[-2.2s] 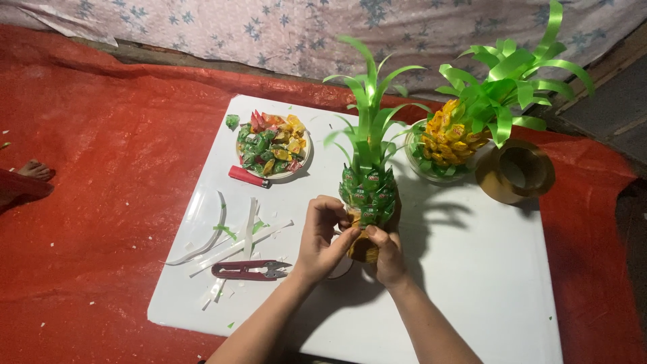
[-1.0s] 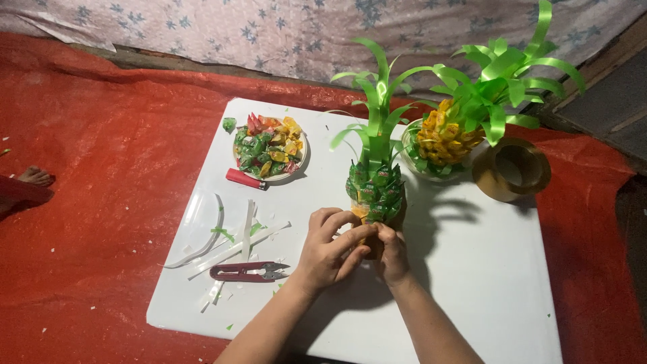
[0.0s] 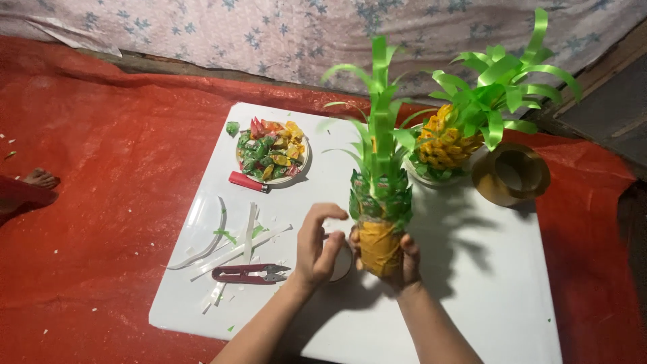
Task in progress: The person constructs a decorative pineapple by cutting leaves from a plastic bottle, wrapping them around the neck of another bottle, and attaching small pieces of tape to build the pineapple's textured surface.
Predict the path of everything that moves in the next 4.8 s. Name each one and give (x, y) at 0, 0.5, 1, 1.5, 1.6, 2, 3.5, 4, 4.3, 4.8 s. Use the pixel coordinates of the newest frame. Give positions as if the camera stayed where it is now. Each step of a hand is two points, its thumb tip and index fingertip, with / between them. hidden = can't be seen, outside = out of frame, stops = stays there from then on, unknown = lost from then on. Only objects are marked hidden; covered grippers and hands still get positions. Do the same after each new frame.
green candy pineapple with ribbon leaves: (381, 197) (382, 200) (389, 188) (397, 176) (405, 175) (409, 181) (412, 175) stops
left hand: (338, 232)/(344, 212) (363, 240)/(370, 221) (358, 224)/(360, 209) (366, 235)/(368, 204) (367, 238)/(373, 212) (368, 247)/(377, 236) (244, 138)/(250, 133) (237, 143)/(248, 141) (238, 145)/(245, 136) (243, 143)/(243, 127)
right hand: (410, 233)/(364, 220) (426, 237)/(355, 236) (365, 244)/(380, 203) (366, 226)/(433, 180) (365, 222)/(423, 183) (363, 213)/(392, 190) (363, 206)/(372, 188) (367, 201)/(385, 179) stops

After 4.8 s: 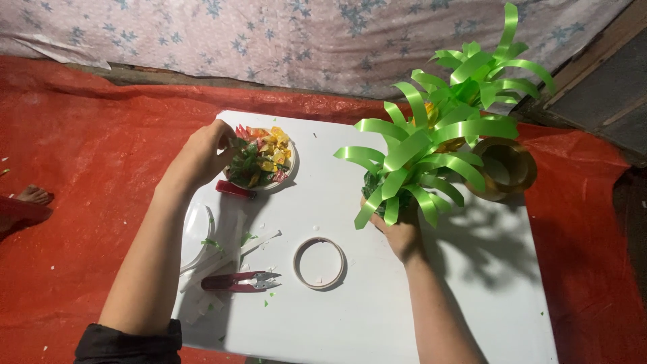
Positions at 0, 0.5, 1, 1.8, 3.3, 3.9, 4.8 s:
green wrapped candy: (237, 145) (267, 169) (328, 229) (334, 231) (332, 235) (330, 236) (323, 222)
left hand: (232, 152)/(232, 136) (263, 179)/(276, 172) (321, 232)/(334, 232) (332, 236)/(326, 247) (221, 155)/(224, 145) (234, 139)/(228, 135) (314, 238)/(315, 215)
right hand: (356, 205)/(373, 184) (382, 223)/(408, 208) (341, 235)/(332, 237) (341, 228)/(334, 226) (334, 235)/(336, 227) (334, 236)/(329, 228) (336, 228)/(336, 218)

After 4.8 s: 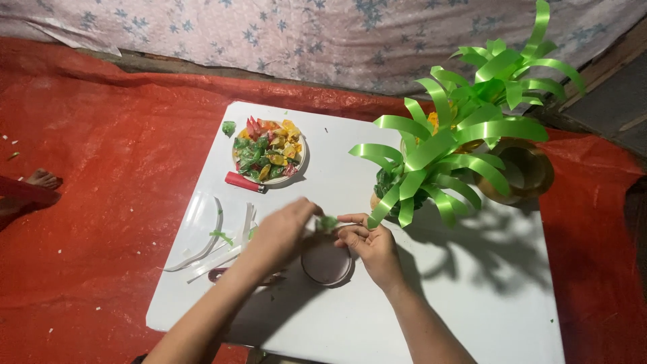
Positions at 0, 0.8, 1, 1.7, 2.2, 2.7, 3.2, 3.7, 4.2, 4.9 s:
green wrapped candy: hidden hidden (332, 206) (355, 218) (351, 226) (351, 227) (343, 214) (267, 120) (261, 123) (261, 123)
left hand: (316, 239)/(318, 216) (298, 181)/(292, 151) (340, 215)/(328, 191) (352, 223)/(351, 214) (335, 212)/(343, 215) (350, 218)/(351, 222) (338, 215)/(340, 202) (259, 120)/(257, 118) (223, 138)/(229, 132) (249, 148)/(253, 144)
right hand: (339, 231)/(339, 220) (340, 224)/(336, 215) (353, 221)/(347, 211) (352, 227)/(358, 220) (352, 232)/(353, 228) (351, 233)/(354, 228) (347, 225)/(351, 207) (340, 233)/(353, 195) (341, 234)/(339, 212) (340, 235)/(335, 221)

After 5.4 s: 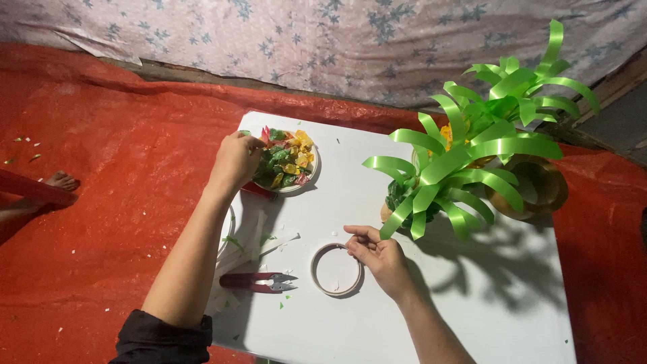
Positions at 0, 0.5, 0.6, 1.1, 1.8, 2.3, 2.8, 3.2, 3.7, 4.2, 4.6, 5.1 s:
green wrapped candy: hidden (275, 154) (274, 152) (278, 150) (274, 152) (274, 152) (274, 152) (342, 223) (344, 232) (350, 234) (346, 234) (340, 233)
left hand: (258, 152)/(262, 147) (268, 158)/(265, 157) (263, 152)/(261, 152) (273, 150)/(276, 148) (262, 149)/(266, 140) (262, 173)/(256, 159) (265, 163)/(259, 143) (339, 234)/(341, 215) (345, 243)/(345, 226) (323, 212)/(329, 207) (351, 239)/(354, 226) (347, 237)/(342, 223)
right hand: (351, 245)/(346, 232) (350, 245)/(345, 232) (350, 245)/(345, 232) (350, 243)/(344, 230) (350, 243)/(344, 230) (350, 241)/(344, 229) (350, 242)/(344, 231) (364, 228)/(350, 223) (347, 244)/(347, 238) (369, 233)/(365, 237) (368, 235)/(365, 241) (360, 233)/(350, 239)

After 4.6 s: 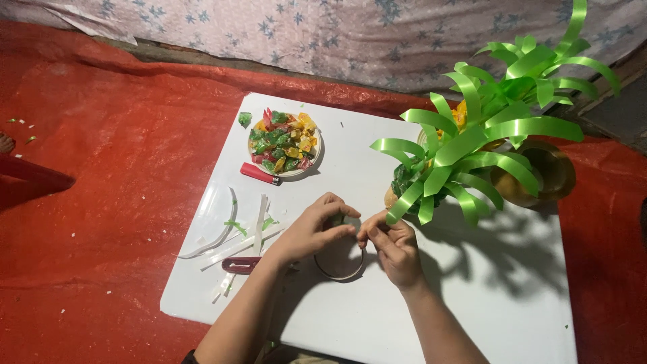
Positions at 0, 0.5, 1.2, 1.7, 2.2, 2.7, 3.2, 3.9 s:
green wrapped candy: hidden hidden hidden hidden (287, 159) (297, 166) (358, 218) (363, 217)
left hand: (353, 229)/(356, 216) (349, 226)/(344, 212) (335, 221)/(335, 216) (282, 151)/(277, 148) (281, 168)/(286, 161) (302, 177)/(299, 136) (355, 228)/(365, 191) (361, 206)/(360, 212)
right hand: (371, 225)/(367, 232) (362, 222)/(352, 229) (349, 235)/(346, 239) (349, 234)/(343, 235) (350, 232)/(346, 230) (353, 232)/(348, 229) (358, 223)/(360, 216) (371, 219)/(368, 216)

